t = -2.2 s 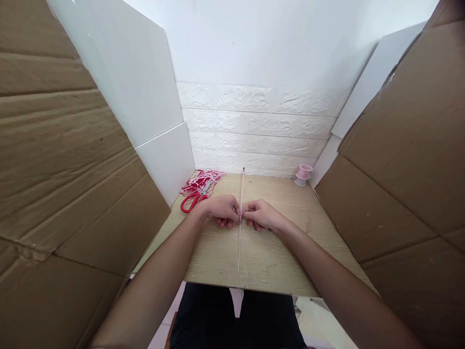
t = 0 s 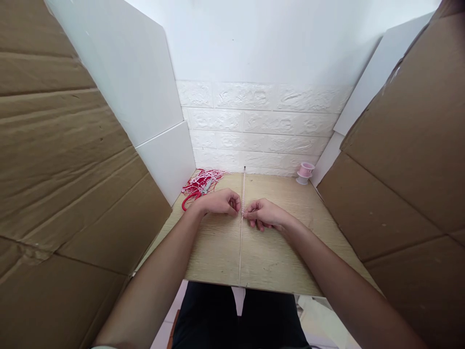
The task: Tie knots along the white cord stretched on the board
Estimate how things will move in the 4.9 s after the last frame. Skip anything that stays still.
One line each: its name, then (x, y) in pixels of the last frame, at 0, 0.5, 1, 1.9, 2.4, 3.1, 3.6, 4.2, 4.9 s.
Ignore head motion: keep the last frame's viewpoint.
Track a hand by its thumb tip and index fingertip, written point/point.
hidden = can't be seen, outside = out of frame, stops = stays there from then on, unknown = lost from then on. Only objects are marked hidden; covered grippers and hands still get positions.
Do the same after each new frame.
left hand: (237, 217)/(238, 213) (238, 221)/(241, 218) (237, 224)/(241, 222) (242, 214)/(240, 215) (243, 215)/(241, 212) (241, 215)/(241, 209) (240, 213)/(240, 211) (234, 219)/(240, 218) (240, 216)/(239, 214)

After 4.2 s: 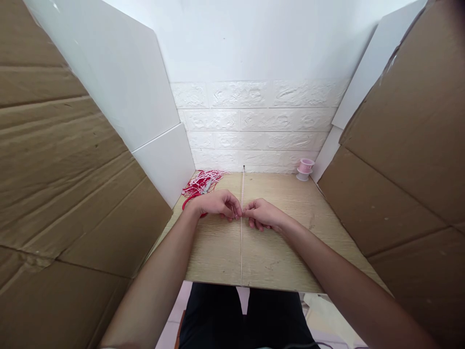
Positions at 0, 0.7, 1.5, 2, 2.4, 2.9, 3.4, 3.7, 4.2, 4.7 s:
left hand: (235, 219)/(241, 217) (240, 216)/(239, 214) (240, 217)/(236, 215) (243, 215)/(238, 213) (243, 215)/(239, 213) (239, 217)/(240, 211) (243, 211)/(241, 210) (238, 214)/(236, 213) (235, 216)/(232, 216) (239, 212)/(237, 212)
right hand: (240, 213)/(243, 220) (242, 215)/(246, 220) (241, 215)/(246, 220) (237, 213)/(246, 219) (238, 213)/(246, 219) (241, 214)/(244, 220) (240, 213)/(244, 220) (242, 215)/(245, 219) (250, 217)/(249, 219) (250, 214)/(248, 212)

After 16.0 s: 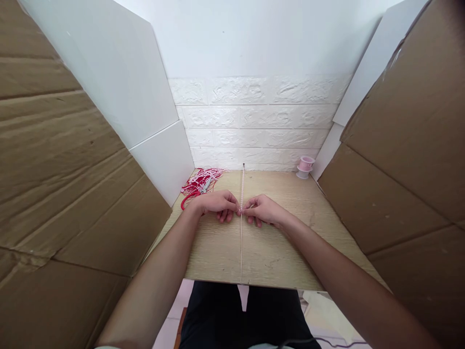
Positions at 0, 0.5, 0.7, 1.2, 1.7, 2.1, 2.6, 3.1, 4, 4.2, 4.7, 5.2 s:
left hand: (240, 212)/(240, 217) (242, 213)/(239, 218) (242, 214)/(238, 218) (241, 214)/(236, 218) (240, 215)/(238, 219) (240, 216)/(238, 219) (238, 217)/(237, 219) (237, 217)/(235, 219) (234, 213)/(231, 214) (233, 212)/(230, 213) (236, 210)/(235, 212) (241, 211)/(238, 215)
right hand: (240, 213)/(243, 216) (242, 214)/(243, 216) (242, 214)/(244, 217) (240, 213)/(243, 216) (240, 213)/(242, 217) (240, 213)/(243, 217) (243, 216)/(245, 219) (246, 218)/(245, 218) (249, 212)/(251, 214) (249, 212)/(252, 214) (251, 214)/(251, 209) (246, 214)/(246, 214)

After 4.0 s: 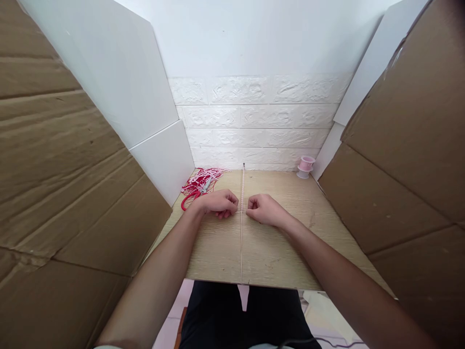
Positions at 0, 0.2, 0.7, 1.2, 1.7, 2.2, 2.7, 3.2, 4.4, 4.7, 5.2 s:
left hand: (234, 213)/(231, 214) (233, 212)/(231, 213) (236, 210)/(235, 212) (241, 211)/(238, 215) (239, 210)/(235, 214) (237, 210)/(233, 213) (240, 207)/(238, 211) (243, 211)/(241, 212) (243, 218)/(239, 217) (245, 218)/(239, 216) (240, 213)/(240, 215)

